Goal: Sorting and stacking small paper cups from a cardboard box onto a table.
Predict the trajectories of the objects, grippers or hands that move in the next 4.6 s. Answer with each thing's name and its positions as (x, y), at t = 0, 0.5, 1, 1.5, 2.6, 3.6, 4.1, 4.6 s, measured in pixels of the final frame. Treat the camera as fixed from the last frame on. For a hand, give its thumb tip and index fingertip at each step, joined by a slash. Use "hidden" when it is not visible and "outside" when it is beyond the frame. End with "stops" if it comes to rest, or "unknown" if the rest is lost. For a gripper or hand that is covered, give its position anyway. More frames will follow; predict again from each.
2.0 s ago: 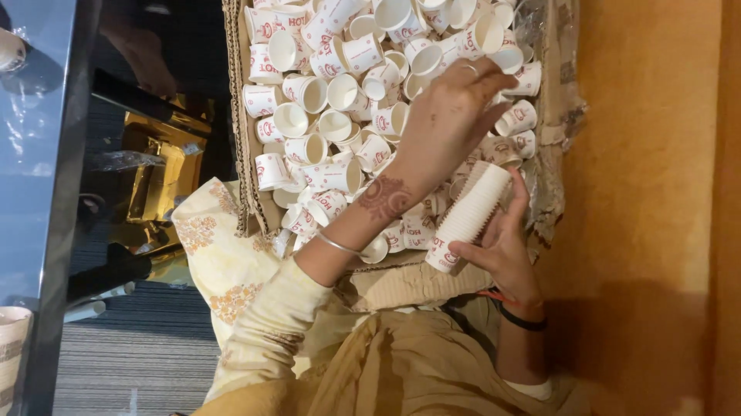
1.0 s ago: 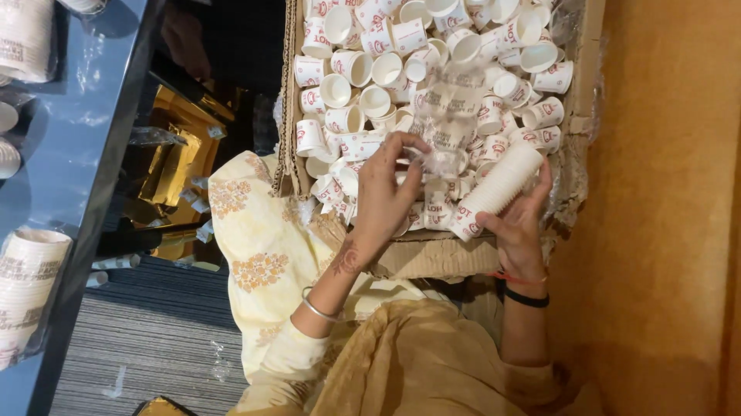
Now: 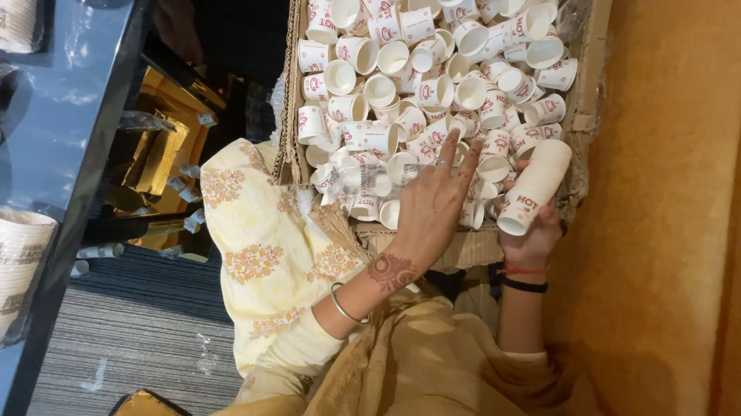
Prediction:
stack of white paper cups: (535, 186) (536, 187) (539, 184) (537, 176) (566, 257) (490, 169) (503, 222) (485, 231)
clear printed plastic sleeve: (370, 177) (367, 184) (331, 201) (444, 123) (443, 142) (487, 157) (515, 222) (485, 231)
left hand: (447, 192)/(475, 142) (458, 209)/(464, 194) (443, 194)/(413, 205) (456, 188)/(467, 166) (443, 214)/(479, 177) (504, 244)/(542, 208) (506, 257)/(513, 199) (497, 260)/(512, 190)
right hand: (547, 208)/(536, 163) (543, 210)/(539, 163) (545, 205)/(543, 159) (518, 202)/(565, 153) (499, 247)/(649, 294) (473, 204)/(510, 171) (521, 232)/(520, 211) (520, 227)/(563, 221)

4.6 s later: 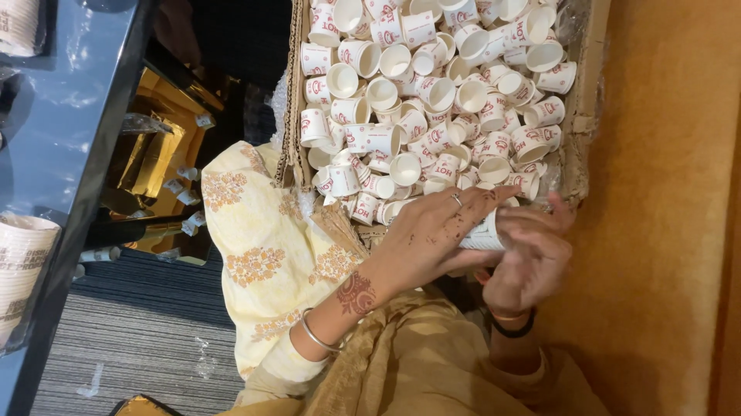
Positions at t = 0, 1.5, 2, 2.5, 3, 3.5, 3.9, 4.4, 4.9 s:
stack of white paper cups: (484, 229) outside outside outside outside outside outside outside outside
clear printed plastic sleeve: (484, 229) outside outside outside outside outside outside outside outside
plastic-wrapped stack of paper cups: (21, 277) (21, 277) (21, 277) (21, 277) outside outside outside stops
left hand: (495, 258)/(511, 188) (44, 367)/outside outside outside outside outside outside outside (205, 232)/(138, 231)
right hand: (517, 227)/(559, 220) (424, 177)/(441, 140) (406, 185)/(416, 156) (396, 189)/(401, 160) (394, 192)/(399, 163) (396, 196)/(400, 167) (392, 196)/(393, 168) (389, 195)/(392, 168) (399, 191)/(400, 167)

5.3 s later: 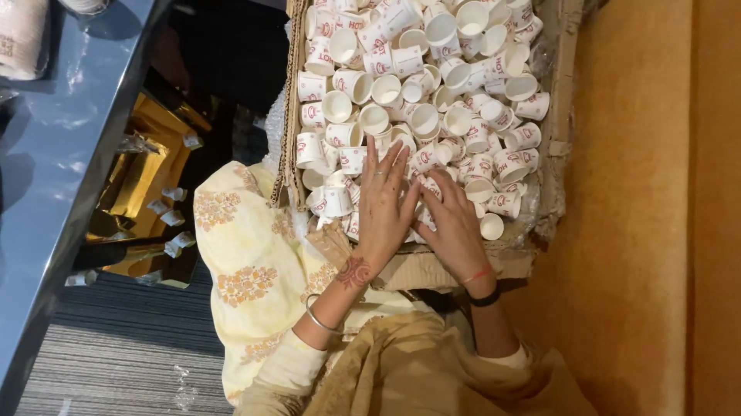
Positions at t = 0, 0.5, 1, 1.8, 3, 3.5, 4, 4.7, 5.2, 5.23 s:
stack of white paper cups: hidden hidden hidden (408, 181) (413, 202) (410, 203) (411, 203) (416, 210) stops
small white paper cup with red print: hidden hidden (470, 183) (462, 167) (423, 192) hidden hidden hidden hidden hidden
left hand: (416, 183)/(404, 146) (424, 198)/(425, 178) (433, 203)/(424, 173) (392, 185)/(394, 178) (439, 221)/(415, 165) (428, 205)/(420, 181) (429, 206)/(421, 185) (441, 225)/(422, 176) (437, 219)/(425, 180) (437, 220)/(426, 180)
right hand: (419, 221)/(421, 182) (421, 207)/(422, 183) (472, 185)/(474, 161) (461, 175)/(465, 177) (451, 191)/(446, 192) (454, 188)/(451, 168) (454, 143)/(465, 105) (460, 212)/(462, 178) (453, 195)/(458, 167) (456, 190)/(463, 162)

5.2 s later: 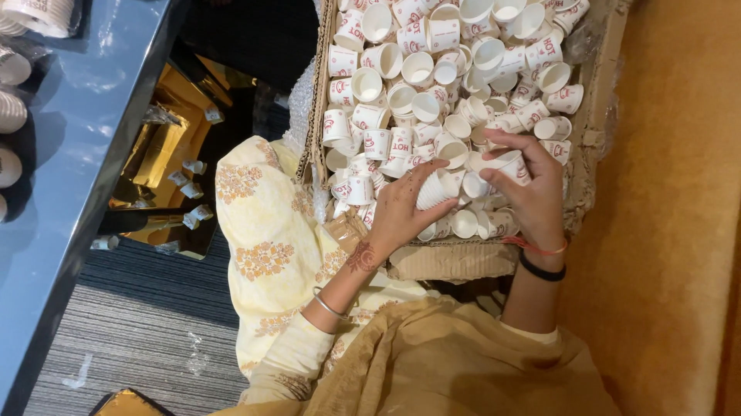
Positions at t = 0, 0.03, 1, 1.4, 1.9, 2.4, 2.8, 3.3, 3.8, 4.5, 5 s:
stack of white paper cups: (438, 190) (437, 189) (440, 190) (428, 184) (393, 183) (431, 187) (431, 184) (432, 181) (430, 181) (442, 191) (443, 193)
small white paper cup with red print: (508, 169) (509, 168) (475, 175) hidden hidden hidden hidden hidden hidden hidden hidden
small white paper cup with red print: hidden hidden hidden hidden hidden hidden hidden hidden hidden (491, 192) (467, 198)
left hand: (456, 203)/(445, 162) (456, 204)/(446, 162) (458, 204)/(443, 166) (442, 190)/(429, 153) (413, 188)/(382, 161) (453, 202)/(435, 155) (452, 198)/(434, 153) (448, 192)/(431, 152) (448, 192)/(431, 152) (460, 206)/(449, 157) (457, 208)/(447, 160)
right hand: (474, 179)/(480, 149) (478, 174)/(486, 143) (489, 163)/(481, 157) (456, 172)/(445, 160) (400, 177)/(391, 135) (476, 169)/(457, 143) (469, 163)/(491, 104) (465, 166)/(459, 150) (474, 172)/(485, 156) (484, 189)/(475, 168) (485, 195)/(468, 181)

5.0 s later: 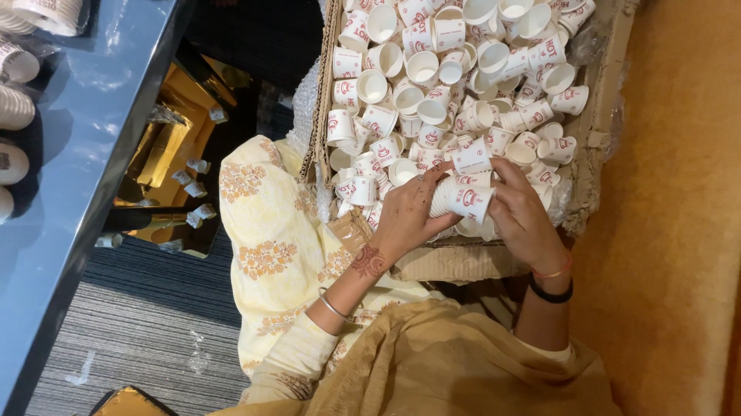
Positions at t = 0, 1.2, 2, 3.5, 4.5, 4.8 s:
stack of white paper cups: (446, 196) (454, 184) (454, 179) (455, 182) (453, 172) (445, 172)
small white paper cup with red print: (470, 201) (435, 211) (440, 201) hidden hidden hidden
left hand: (460, 212)/(450, 163) (465, 208)/(451, 163) (455, 208)/(447, 162) (464, 201)/(449, 160) (448, 192)/(446, 158) (417, 173)/(432, 142)
right hand: (488, 198)/(471, 185) (509, 177)/(512, 172) (455, 218)/(459, 213) (513, 150)/(523, 117) (548, 184)/(506, 149) (427, 221)/(496, 135)

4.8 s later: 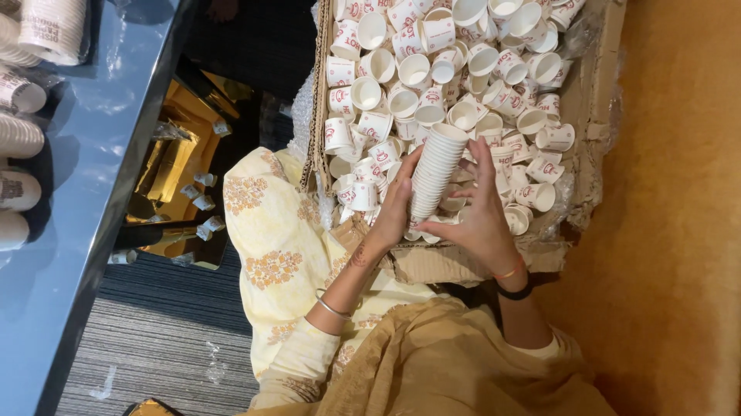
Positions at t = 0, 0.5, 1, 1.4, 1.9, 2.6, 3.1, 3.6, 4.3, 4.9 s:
stack of white paper cups: (435, 176) (457, 164) (539, 143) (535, 141) (535, 143) (537, 140) (540, 141) (547, 139) (605, 239) (575, 218)
clear printed plastic sleeve: hidden hidden hidden (588, 50) (435, 109) (406, 115) (404, 121) (461, 145) (487, 177) (465, 161)
left hand: (407, 178)/(422, 146) (459, 201)/(437, 141) (550, 96)/(556, 60) (573, 64)/(587, 30) (405, 79)/(407, 71) (572, 225)/(595, 209) (464, 130)/(470, 91) (445, 142)/(455, 127) (460, 199)/(488, 166) (463, 201)/(492, 171)
right hand: (420, 224)/(482, 137) (432, 210)/(491, 132) (491, 166)/(579, 125) (490, 162)/(586, 126) (491, 164)/(588, 129) (491, 159)/(593, 136) (493, 156)/(597, 136) (497, 156)/(607, 139) (537, 225)/(720, 268) (511, 205)/(666, 256)

